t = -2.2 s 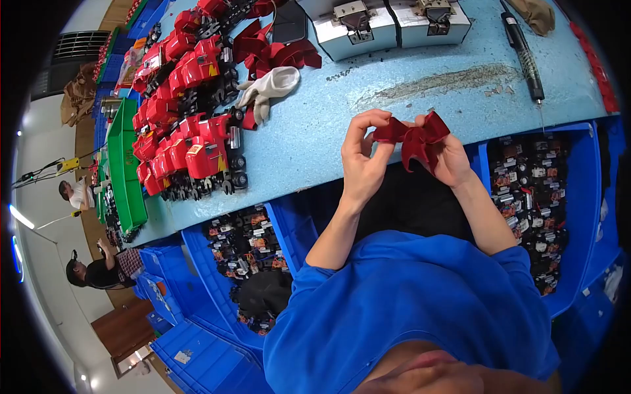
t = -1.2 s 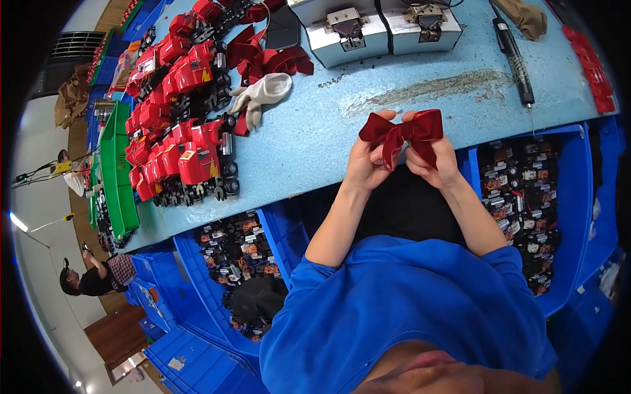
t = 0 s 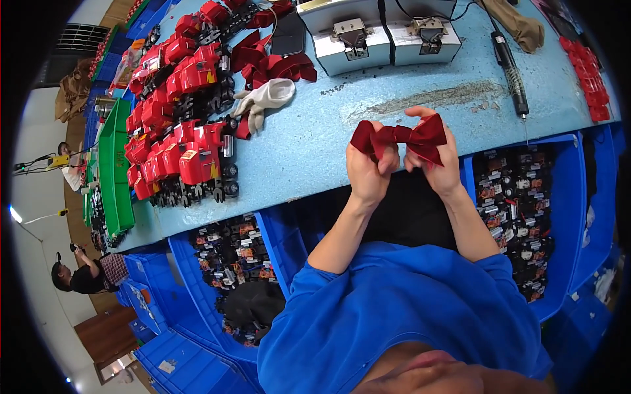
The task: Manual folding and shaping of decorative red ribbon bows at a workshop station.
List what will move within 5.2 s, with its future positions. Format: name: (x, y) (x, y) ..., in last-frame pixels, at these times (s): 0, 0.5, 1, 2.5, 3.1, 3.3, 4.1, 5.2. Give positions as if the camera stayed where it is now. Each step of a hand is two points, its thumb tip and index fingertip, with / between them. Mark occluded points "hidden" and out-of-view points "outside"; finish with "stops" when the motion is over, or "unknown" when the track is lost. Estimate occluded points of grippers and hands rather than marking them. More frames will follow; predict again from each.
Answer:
dark red ribbon bow: (400, 135) (399, 150) (396, 141) (386, 125) (389, 120) (390, 116) (417, 115) (418, 117)
left hand: (360, 129)/(379, 141) (381, 140)/(389, 142) (364, 122)/(370, 134) (352, 114)/(357, 117) (359, 110)/(360, 114) (354, 106)/(357, 109) (371, 146)/(353, 125) (393, 137)/(379, 135)
right hand: (427, 131)/(410, 114) (413, 136)/(416, 144) (412, 120)/(420, 127) (400, 99)/(388, 95) (410, 101)/(397, 98) (415, 97)/(403, 97) (426, 117)/(423, 99) (435, 119)/(423, 102)

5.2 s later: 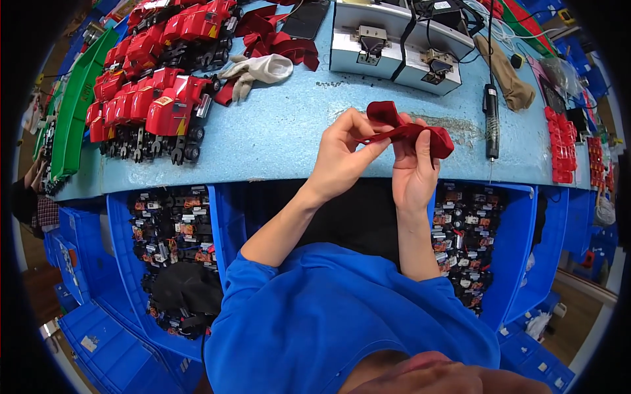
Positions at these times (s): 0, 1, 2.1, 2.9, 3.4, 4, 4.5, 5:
dark red ribbon bow: (408, 132) (396, 146) (391, 175) (375, 143) (368, 140) (360, 140) (358, 140) (354, 141)
left hand: (388, 141)/(374, 135) (344, 119)/(334, 109) (385, 152)/(385, 138) (324, 143)/(312, 120) (358, 140)/(356, 125) (339, 141)/(353, 135) (336, 129)/(360, 129) (342, 140)/(348, 131)
right hand: (427, 137)/(420, 120) (406, 166)/(413, 158) (397, 214)/(392, 201) (400, 161)/(420, 147) (372, 154)/(376, 138) (366, 154)/(371, 140) (362, 156)/(367, 143) (361, 157)/(366, 143)

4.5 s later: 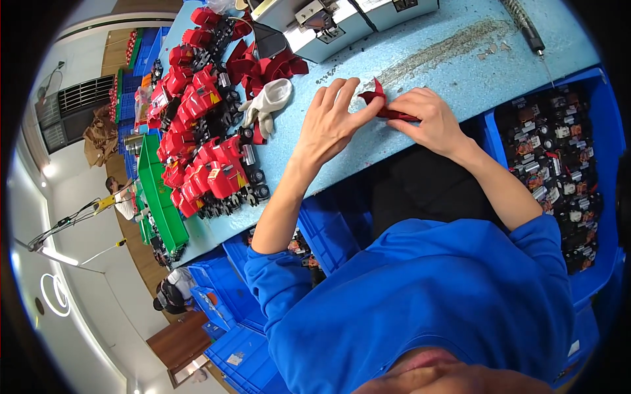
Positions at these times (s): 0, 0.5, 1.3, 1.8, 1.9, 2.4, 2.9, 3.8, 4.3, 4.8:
dark red ribbon bow: (385, 110) (383, 113) (382, 118) (382, 115) (382, 115) (382, 109) (380, 111) (392, 118) (384, 118) (389, 124)
left hand: (354, 115)/(374, 103) (368, 120)/(367, 110) (375, 135)/(379, 121) (379, 131)/(382, 121) (378, 133)/(380, 124) (365, 148)/(365, 133) (355, 137)/(366, 121) (388, 169)/(380, 132) (373, 132)/(365, 111) (376, 137)/(379, 124)
right hand: (395, 126)/(392, 110) (395, 126)/(392, 111) (396, 127)/(392, 111) (397, 125)/(392, 111) (396, 126)/(391, 111) (404, 116)/(390, 104) (404, 117)/(390, 105) (409, 109)/(402, 100) (399, 124)/(389, 109) (400, 124)/(389, 112)

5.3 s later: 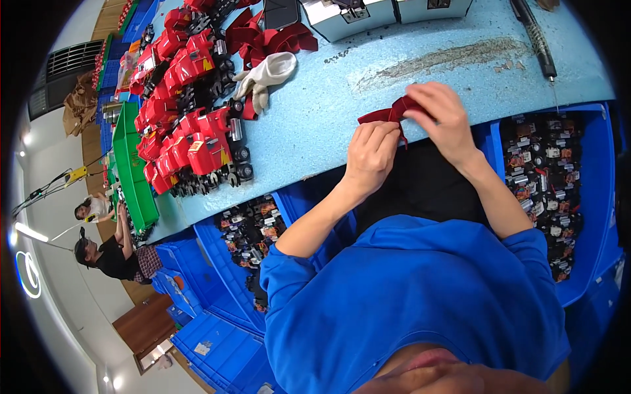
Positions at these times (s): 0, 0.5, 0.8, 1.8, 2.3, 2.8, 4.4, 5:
dark red ribbon bow: (392, 114) (401, 107) (411, 99) (411, 97) (408, 108) (395, 111) (406, 123) (393, 99)
left hand: (392, 142)/(396, 132) (396, 127)/(397, 112) (407, 115)/(406, 92) (407, 107)/(402, 89) (406, 115)/(406, 94) (373, 137)/(359, 120) (360, 107)/(350, 91) (374, 101)/(384, 99)
right hand: (416, 110)/(413, 92) (429, 106)/(429, 92) (431, 99)/(434, 72) (429, 110)/(434, 100) (407, 170)/(406, 165) (410, 102)/(404, 88) (417, 135)/(398, 98) (426, 109)/(414, 91)

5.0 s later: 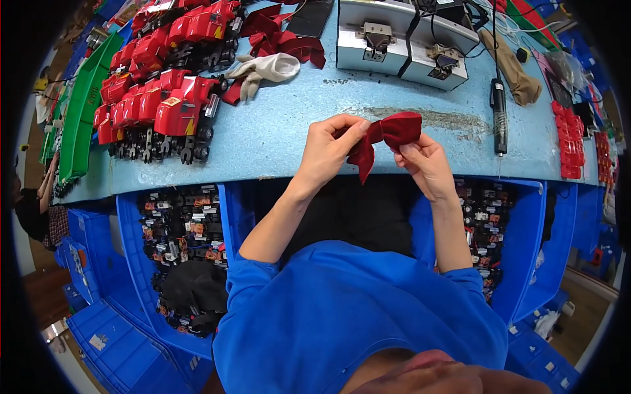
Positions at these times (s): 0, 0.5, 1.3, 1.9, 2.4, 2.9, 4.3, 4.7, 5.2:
dark red ribbon bow: (379, 132) (381, 140) (379, 163) (373, 163) (383, 142) (366, 135) (378, 150) (376, 158) (361, 144)
left hand: (366, 127)/(371, 130) (367, 132)/(367, 128) (385, 161)/(382, 144) (385, 149)/(378, 140) (373, 146)/(368, 141) (353, 140)/(353, 136) (363, 122)/(362, 124) (395, 139)/(387, 130) (368, 118)/(363, 104)
right hand: (402, 148)/(395, 133) (378, 158)/(374, 154) (365, 168)/(368, 161) (358, 175)/(359, 178) (392, 148)/(385, 150) (434, 135)/(424, 129) (376, 163)/(376, 169) (368, 161)/(366, 174) (393, 162)/(384, 170)

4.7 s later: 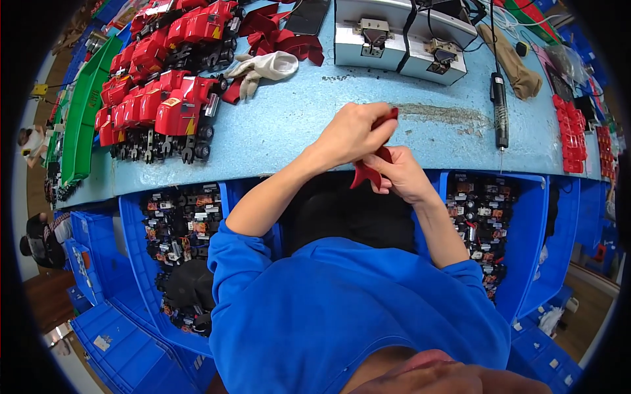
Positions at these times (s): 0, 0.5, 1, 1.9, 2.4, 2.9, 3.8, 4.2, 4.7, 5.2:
dark red ribbon bow: (376, 153) (361, 139) (360, 135) (362, 140) (362, 140) (358, 142) (358, 140) (354, 140) (358, 142) (363, 144)
left hand: (395, 133)/(387, 124) (367, 113)/(362, 99) (349, 174)/(360, 139) (355, 186)/(358, 140) (352, 195)/(369, 149) (355, 188)/(360, 150) (357, 172)/(361, 161) (336, 160)/(341, 139) (354, 181)/(357, 131) (377, 168)/(397, 138)
right hand: (368, 155)/(366, 168) (393, 157)/(384, 165) (366, 176)/(365, 139) (366, 173)/(365, 166) (374, 172)/(371, 163) (368, 148)/(365, 140) (368, 158)/(360, 146) (368, 162)/(357, 149) (366, 178)/(359, 156) (364, 184)/(358, 162)

